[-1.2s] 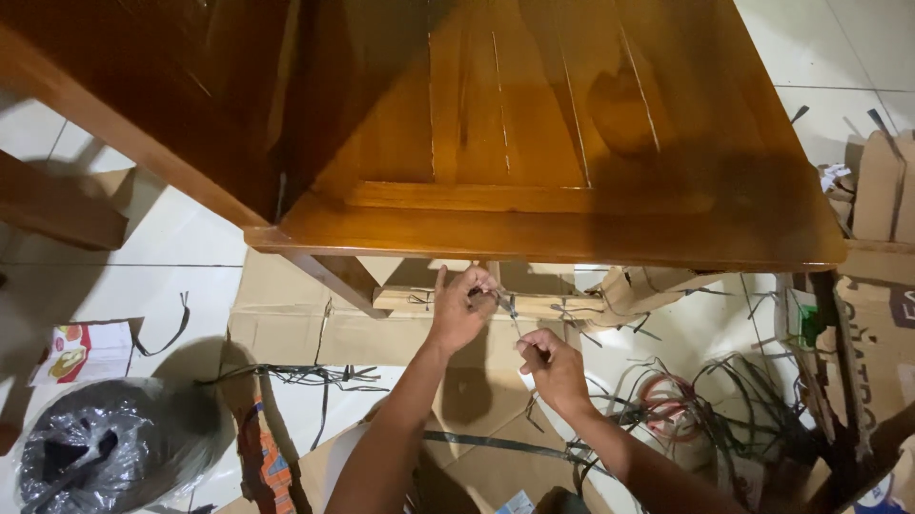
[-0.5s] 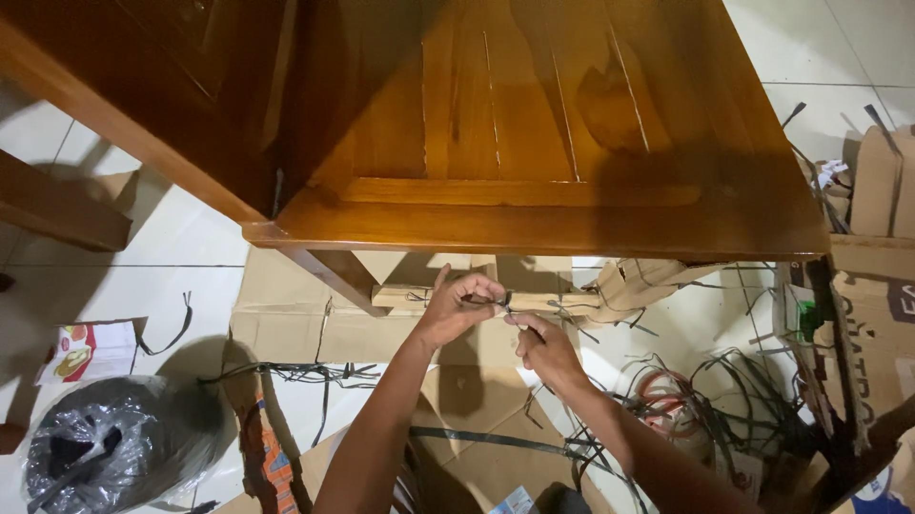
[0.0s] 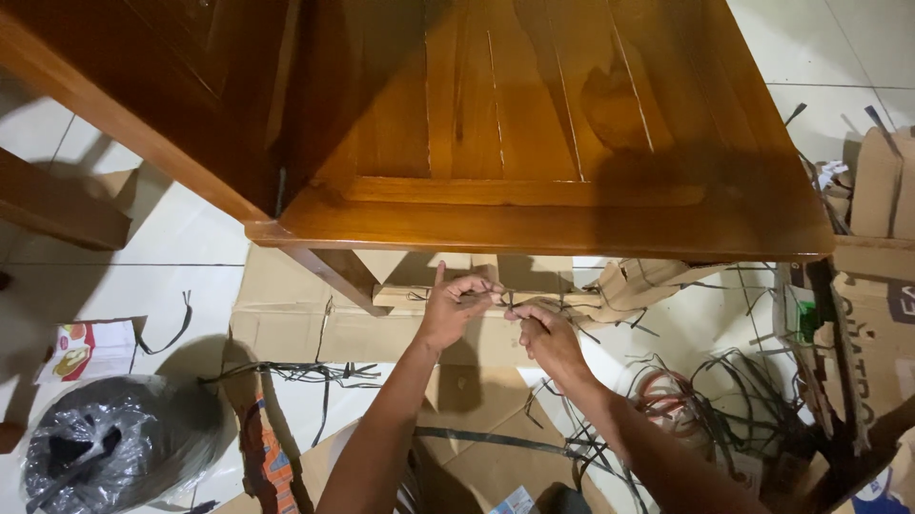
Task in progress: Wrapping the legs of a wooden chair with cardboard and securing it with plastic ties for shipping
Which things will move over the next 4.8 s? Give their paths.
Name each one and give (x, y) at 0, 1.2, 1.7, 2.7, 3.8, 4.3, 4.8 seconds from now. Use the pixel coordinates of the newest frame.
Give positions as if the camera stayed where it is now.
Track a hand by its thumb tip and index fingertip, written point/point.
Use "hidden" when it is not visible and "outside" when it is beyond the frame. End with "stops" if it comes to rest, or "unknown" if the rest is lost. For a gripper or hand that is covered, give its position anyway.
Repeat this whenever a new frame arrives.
left hand: (500, 299)/(495, 294) (488, 273)/(478, 286) (484, 271)/(482, 281) (494, 269)/(491, 276) (504, 295)/(497, 296) stops
right hand: (527, 322)/(513, 311) (522, 333)/(506, 333) (522, 348)/(517, 350) (533, 354)/(525, 349) (523, 337)/(515, 325) (518, 341)/(514, 329) (528, 332)/(511, 312)

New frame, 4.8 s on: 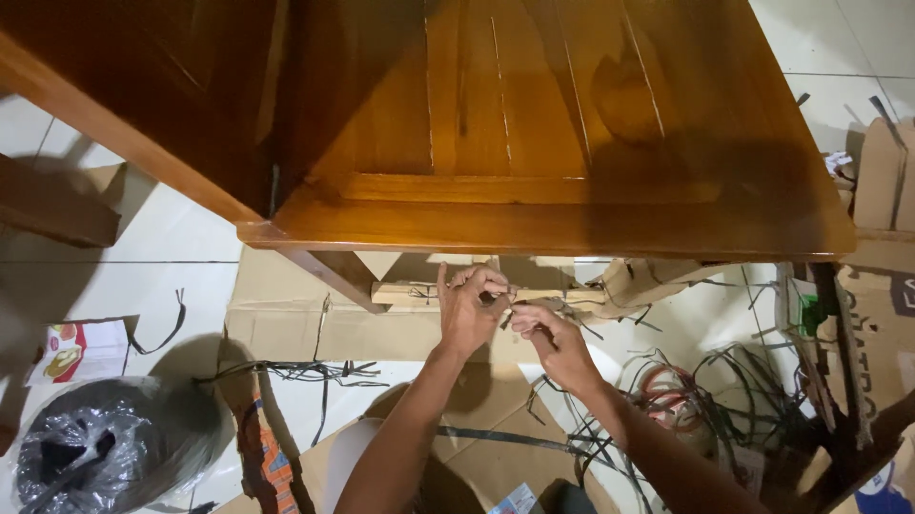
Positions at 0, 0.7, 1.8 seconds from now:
right hand: (531, 330)/(514, 309) (514, 314)/(511, 312) (516, 302)/(513, 299)

